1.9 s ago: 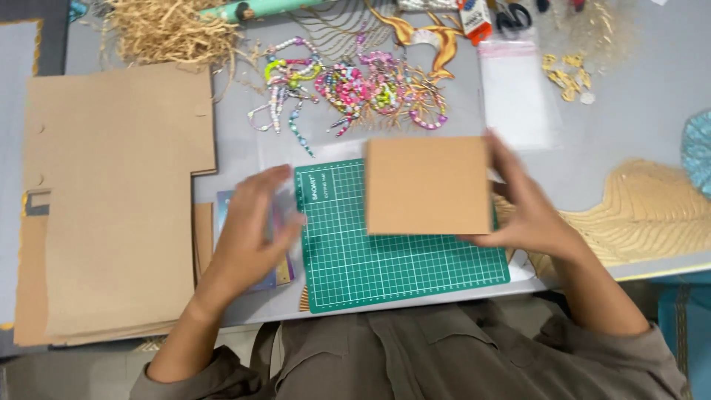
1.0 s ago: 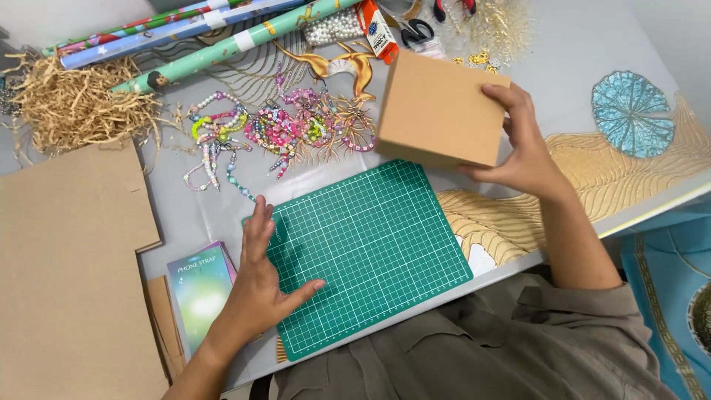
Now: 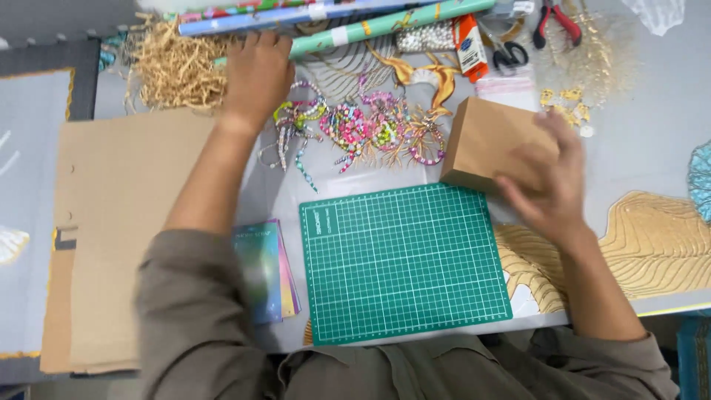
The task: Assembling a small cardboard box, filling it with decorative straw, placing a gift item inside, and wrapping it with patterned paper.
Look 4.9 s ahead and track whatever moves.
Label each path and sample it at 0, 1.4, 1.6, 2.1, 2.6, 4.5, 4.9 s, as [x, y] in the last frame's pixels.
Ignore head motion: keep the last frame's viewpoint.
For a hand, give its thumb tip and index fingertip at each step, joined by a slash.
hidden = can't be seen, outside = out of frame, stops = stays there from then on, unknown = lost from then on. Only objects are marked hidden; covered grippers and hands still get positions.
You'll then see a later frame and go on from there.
mint green patterned wrapping paper roll: [350, 34] outside outside [326, 219] [348, 254] [356, 248] [354, 247]
black-handled scissors: [505, 53] [505, 53] [505, 53] [505, 53] [505, 53] hidden [407, 267]
white paper band: [340, 37] outside outside [334, 213] [352, 246] stops
left hand: [291, 64]/[285, 44] [248, 18]/outside outside [298, 204]/[288, 208] [328, 248]/[332, 229] [338, 253]/[346, 237] [341, 256]/[347, 237]
right hand: [498, 173]/[514, 149] [492, 184]/[495, 175] [490, 184]/[493, 174] [476, 212]/[489, 181] [451, 261]/[451, 237] unknown

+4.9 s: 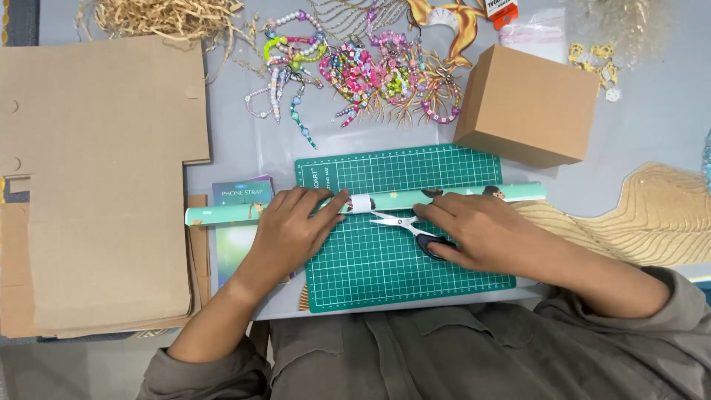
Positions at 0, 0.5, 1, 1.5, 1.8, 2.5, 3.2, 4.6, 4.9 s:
mint green patterned wrapping paper roll: [364, 203] [361, 208] [360, 209] [375, 214] [367, 206] stops
black-handled scissors: [416, 228] [417, 221] [414, 220] [403, 230] [548, 114] [552, 78] [556, 41] stops
left hand: [340, 215]/[348, 194] [339, 213]/[345, 203] [339, 214]/[345, 206] [349, 219]/[355, 210] [356, 219]/[344, 202] [353, 217]/[352, 200] [353, 216]/[351, 209] stops
right hand: [428, 244]/[419, 214] [436, 230]/[421, 214] [431, 234]/[418, 217] [426, 238]/[409, 223] [558, 125]/[534, 85] unknown

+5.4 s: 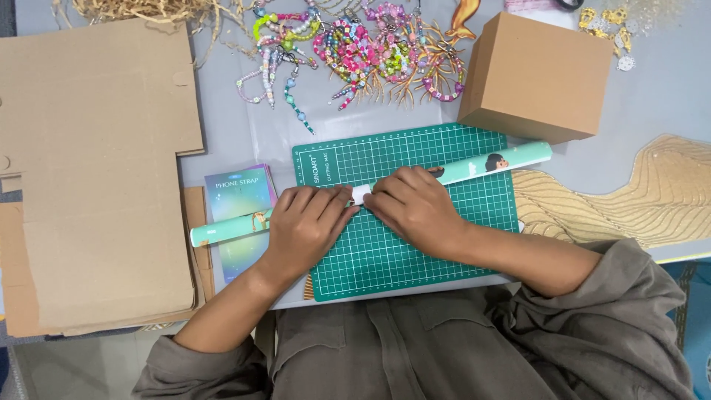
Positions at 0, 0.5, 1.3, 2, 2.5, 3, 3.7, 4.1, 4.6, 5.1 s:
black-handled scissors: [568, 4] [568, 4] [568, 4] [568, 4] outside [496, 69] [408, 208] [407, 207] [403, 208] [399, 208]
right hand: [370, 203]/[372, 200] [369, 205]/[368, 194] [362, 183]/[362, 194] [355, 195]/[361, 194] outside [601, 14]/outside [428, 225]/[426, 207] [424, 222]/[419, 205] [424, 225]/[415, 207] [421, 219]/[413, 209]

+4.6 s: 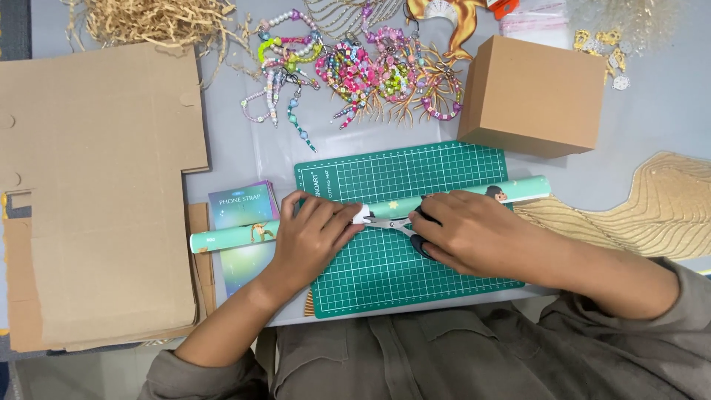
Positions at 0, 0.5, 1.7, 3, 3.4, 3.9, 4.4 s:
black-handled scissors: [404, 226] [401, 226] [421, 224] [407, 226] [403, 243] [414, 234] [412, 235]
right hand: [424, 244]/[415, 226] [421, 238]/[413, 228] [437, 243]/[429, 220] [421, 240]/[416, 225] [414, 254]/[407, 240] [431, 249]/[427, 232] [425, 244]/[419, 234]

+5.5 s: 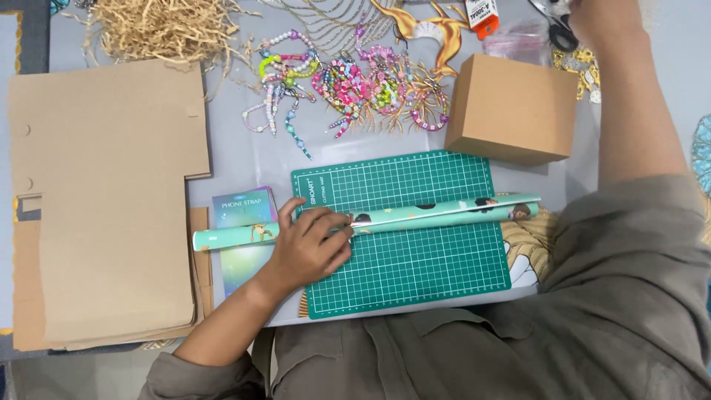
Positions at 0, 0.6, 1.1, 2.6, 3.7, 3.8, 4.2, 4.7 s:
mint green patterned wrapping paper roll: [367, 223] [366, 219] [368, 222] [360, 244] [330, 192] [335, 197] [349, 206] [329, 231]
black-handled scissors: [558, 24] [572, 40] stops
white paper band: [347, 224] [322, 227] [550, 180] [614, 144] stops
left hand: [346, 233]/[350, 234] [304, 229]/[300, 218] [352, 284]/[352, 267] [327, 244]/[330, 243] [213, 186]/[216, 199] [214, 189]/[221, 198] [335, 215]/[327, 202] [337, 170]/[338, 178]
right hand: [543, 9]/[550, 0] [399, 225]/[396, 200] [543, 166]/[541, 169] [448, 187]/[434, 192] [457, 171]/[448, 164] [448, 174]/[441, 171] [421, 173]/[417, 170] [358, 193]/[371, 183]

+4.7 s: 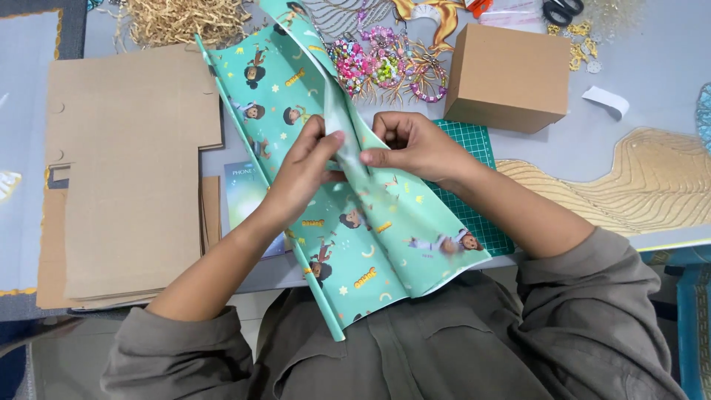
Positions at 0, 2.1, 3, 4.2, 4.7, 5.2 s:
mint green patterned wrapping paper roll: [333, 194] [401, 166] [428, 168] [309, 41] stops
mint green patterned wrapping paper sheet: hidden [170, 193] [341, 152] [645, 184] [411, 156] [390, 169]
left hand: [340, 131]/[342, 142] outside [348, 213]/[344, 174] [353, 100]/[366, 80] [335, 111]/[338, 63] [305, 108]/[384, 87]
right hand: [361, 159]/[374, 152] [473, 89]/[456, 71] [400, 205]/[397, 162] [506, 30]/[486, 12] [371, 100]/[355, 85] [472, 60]/[441, 10]

